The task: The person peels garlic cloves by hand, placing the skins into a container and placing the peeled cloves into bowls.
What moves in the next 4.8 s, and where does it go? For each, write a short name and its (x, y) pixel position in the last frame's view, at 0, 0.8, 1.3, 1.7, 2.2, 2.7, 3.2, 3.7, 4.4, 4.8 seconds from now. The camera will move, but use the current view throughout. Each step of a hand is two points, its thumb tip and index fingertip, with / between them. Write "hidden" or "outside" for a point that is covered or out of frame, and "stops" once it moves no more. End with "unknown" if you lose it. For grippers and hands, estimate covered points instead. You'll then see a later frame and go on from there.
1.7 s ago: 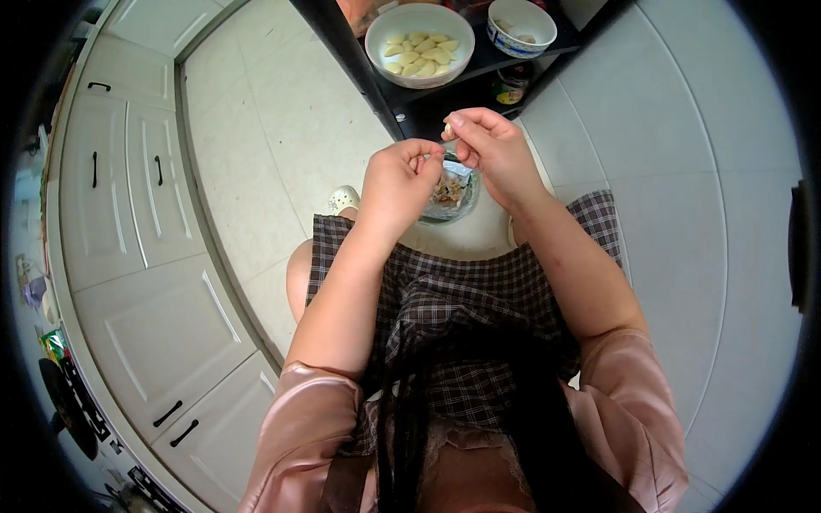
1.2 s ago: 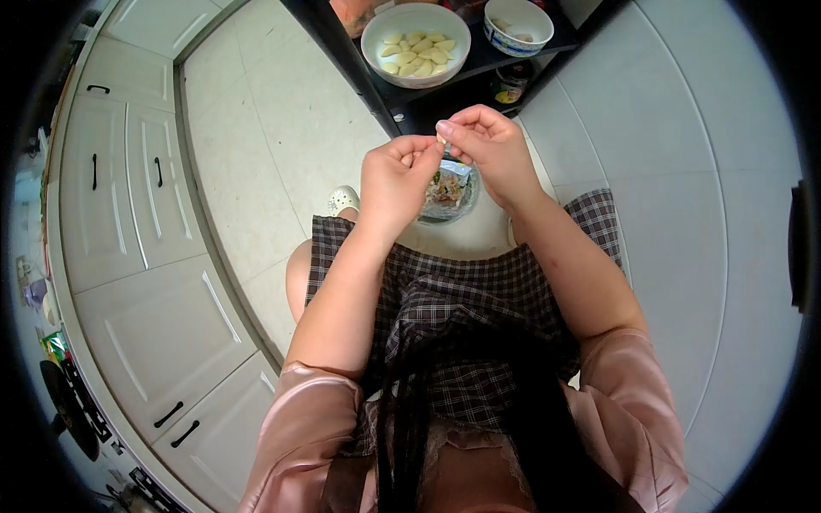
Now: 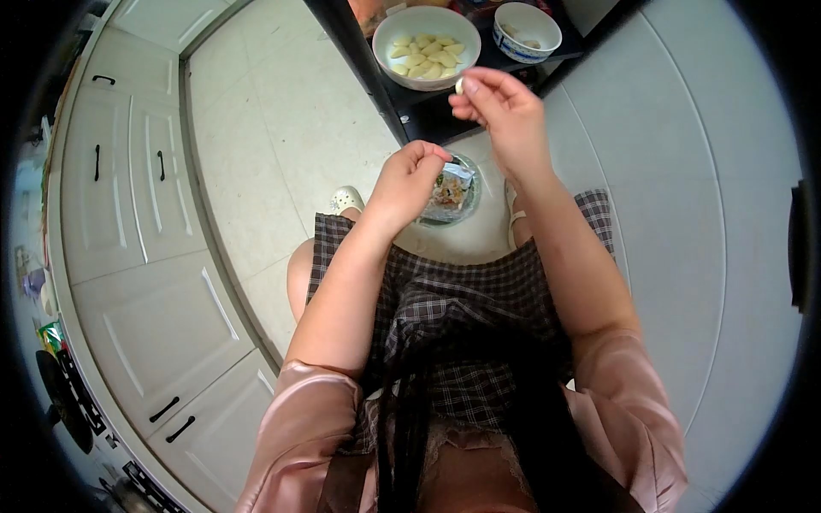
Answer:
garlic clove: hidden (420, 160) (422, 161) (446, 125) (450, 133) (443, 141) (454, 127) (443, 138) (454, 122) (442, 138)
left hand: (439, 157)/(444, 157) (403, 123)/(437, 134) (408, 129)/(442, 138) (429, 135)/(441, 134) (439, 146)/(441, 142) (433, 151)/(435, 152) (425, 145)/(428, 148) (435, 142)/(438, 137) (432, 143)/(431, 144) (432, 143)/(430, 137)
right hand: (470, 85)/(460, 76) (432, 163)/(425, 147) (431, 167)/(428, 154) (458, 118)/(455, 114) (461, 122)/(453, 118) (455, 131)/(445, 124) (462, 125)/(443, 122) (450, 148)/(431, 125) (460, 123)/(450, 110) (445, 149)/(430, 121)

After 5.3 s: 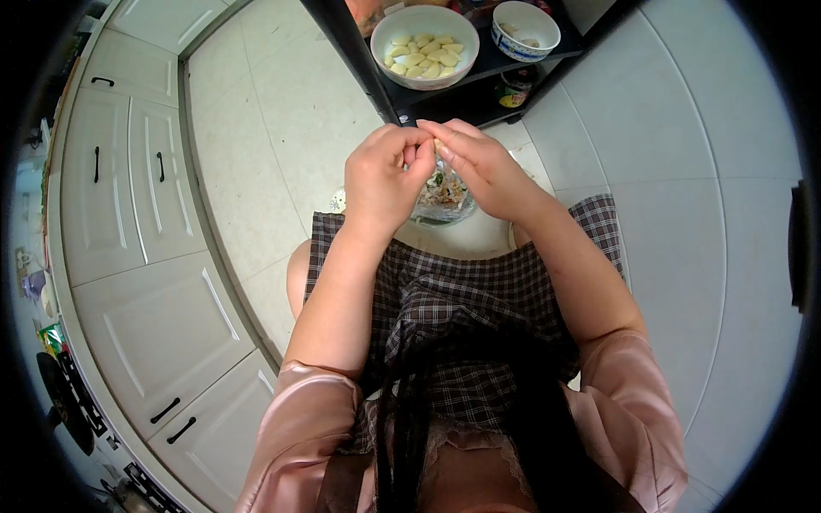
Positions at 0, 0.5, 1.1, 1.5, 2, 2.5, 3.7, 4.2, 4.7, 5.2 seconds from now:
garlic clove: (437, 144) (446, 134) (439, 141) (452, 125) (441, 135) (438, 141) (443, 132) (439, 135) (443, 138) (441, 130)
right hand: (445, 151)/(424, 129) (449, 142)/(445, 116) (441, 151)/(439, 133) (459, 128)/(451, 115) (451, 144)/(441, 131) (449, 147)/(436, 138) (458, 131)/(448, 122) (453, 136)/(442, 124) (450, 146)/(445, 116) (454, 130)/(441, 122)

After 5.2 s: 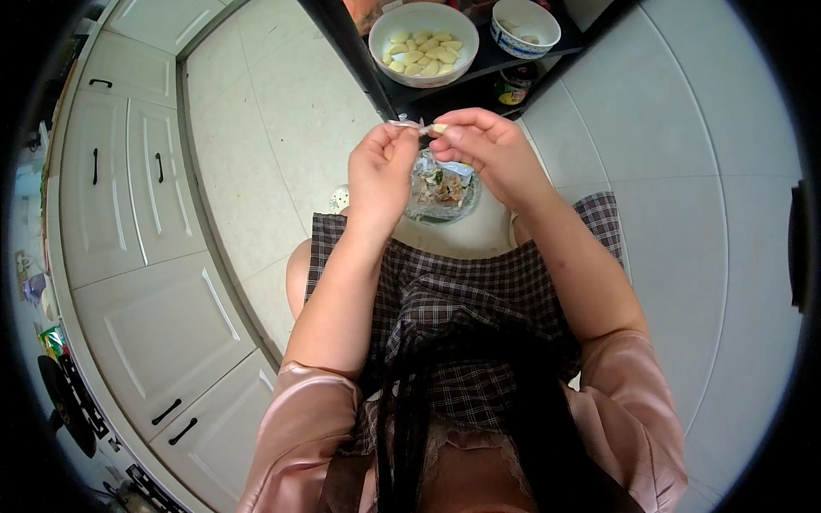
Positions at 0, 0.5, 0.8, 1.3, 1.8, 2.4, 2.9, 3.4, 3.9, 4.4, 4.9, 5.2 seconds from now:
garlic clove: (439, 128) (448, 123) (456, 52) hidden hidden hidden hidden hidden hidden hidden hidden hidden
garlic clove: hidden hidden hidden (413, 153) (437, 135) (445, 135) (441, 137) (443, 122) (435, 140) stops
left hand: (414, 132)/(420, 136) (431, 154)/(434, 151) (441, 156)/(439, 146) (429, 154)/(418, 122) (435, 152)/(422, 116) (436, 148)/(435, 142) (431, 147)/(429, 149) (416, 136)/(415, 137) (427, 146)/(426, 142) (424, 138)/(423, 140) (429, 139)/(425, 131) (427, 140)/(425, 130)
right hand: (452, 129)/(440, 120) (462, 119)/(454, 112) (466, 77)/(467, 50) (426, 160)/(425, 152) (449, 128)/(441, 132) (454, 125)/(441, 124) (449, 129)/(438, 131) (449, 120)/(434, 118) (437, 148)/(436, 139) (438, 146)/(432, 136) (442, 140)/(431, 125) (443, 143)/(431, 123)

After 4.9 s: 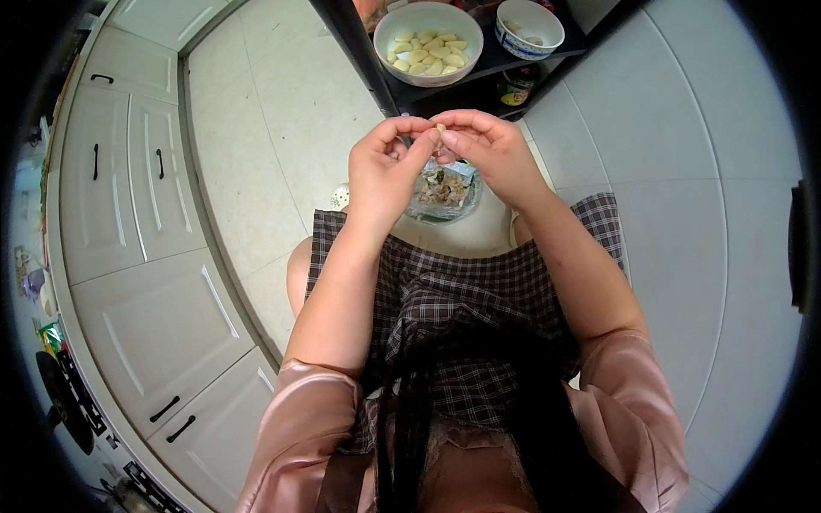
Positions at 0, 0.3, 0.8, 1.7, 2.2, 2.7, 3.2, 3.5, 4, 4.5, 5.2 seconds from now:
left hand: (435, 137)/(430, 129) (433, 138)/(430, 128) (430, 141)/(431, 135) (430, 144)/(427, 143) (425, 139)/(420, 140) (440, 138)/(434, 131) (427, 140)/(429, 139) (423, 139)/(423, 136) (408, 130)/(406, 127) (431, 145)/(430, 134) (433, 145)/(429, 144)
right hand: (447, 139)/(437, 123) (448, 141)/(437, 122) (448, 147)/(439, 132) (445, 152)/(436, 136) (462, 127)/(453, 109) (455, 135)/(452, 117) (448, 137)/(449, 120) (459, 127)/(447, 121) (445, 141)/(437, 126) (459, 128)/(439, 118) (461, 123)/(446, 111)

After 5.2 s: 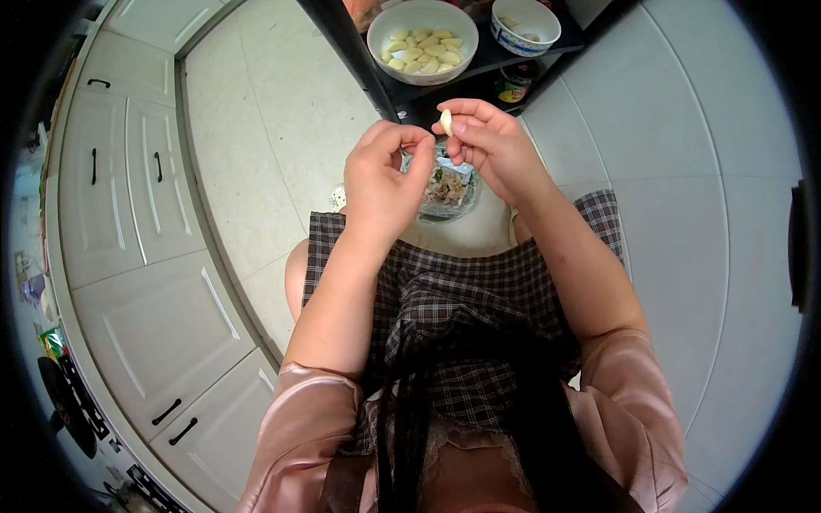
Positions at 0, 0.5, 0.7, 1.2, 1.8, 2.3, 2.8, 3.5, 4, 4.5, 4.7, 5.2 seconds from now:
garlic clove: (446, 122) (454, 122) (453, 98) hidden hidden hidden hidden hidden hidden hidden hidden hidden
garlic clove: hidden hidden hidden (410, 157) (435, 122) (441, 128) (430, 139) (456, 118) (435, 142) (442, 129) (442, 125) (440, 135)
left hand: (428, 144)/(424, 143) (429, 147)/(426, 138) (437, 161)/(443, 142) (389, 121)/(415, 107) (420, 127)/(424, 118) (430, 134)/(429, 129) (420, 145)/(424, 144) (405, 133)/(404, 129) (424, 138)/(424, 137) (420, 143)/(420, 141) (423, 135)/(426, 129) (435, 142)/(438, 146)
right hand: (456, 122)/(441, 110) (460, 119)/(441, 108) (454, 110)/(449, 91) (425, 146)/(424, 126) (440, 134)/(437, 116) (448, 140)/(446, 121) (438, 153)/(438, 133) (467, 116)/(450, 101) (446, 142)/(431, 126) (458, 130)/(441, 113) (457, 131)/(442, 114) (451, 129)/(441, 113)

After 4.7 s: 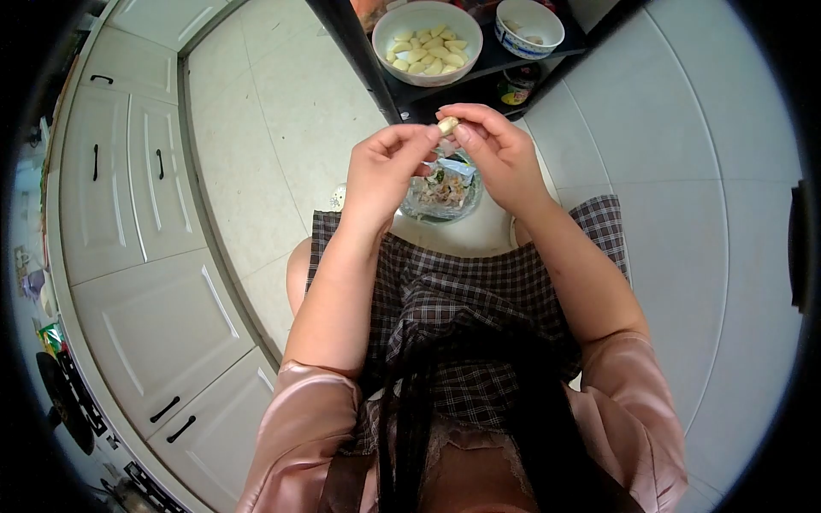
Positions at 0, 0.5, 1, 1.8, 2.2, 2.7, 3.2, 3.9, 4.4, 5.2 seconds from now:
garlic clove: (446, 126) (444, 135) (467, 115) (451, 126) (447, 141) (456, 134) (451, 149) (455, 138) (444, 148) (451, 133)
left hand: (427, 135)/(430, 129) (438, 143)/(441, 146) (418, 132)/(423, 135) (439, 139)/(437, 130) (438, 150)/(437, 148) (430, 142)/(430, 138) (444, 154)/(441, 148) (424, 142)/(427, 134) (433, 141)/(440, 149) (439, 140)/(436, 129)
right hand: (461, 132)/(446, 115) (454, 130)/(445, 114) (480, 98)/(456, 109) (465, 109)/(446, 113) (452, 126)/(441, 126) (468, 119)/(452, 119) (454, 136)/(447, 133) (468, 127)/(454, 123) (455, 136)/(447, 132) (469, 124)/(461, 126)

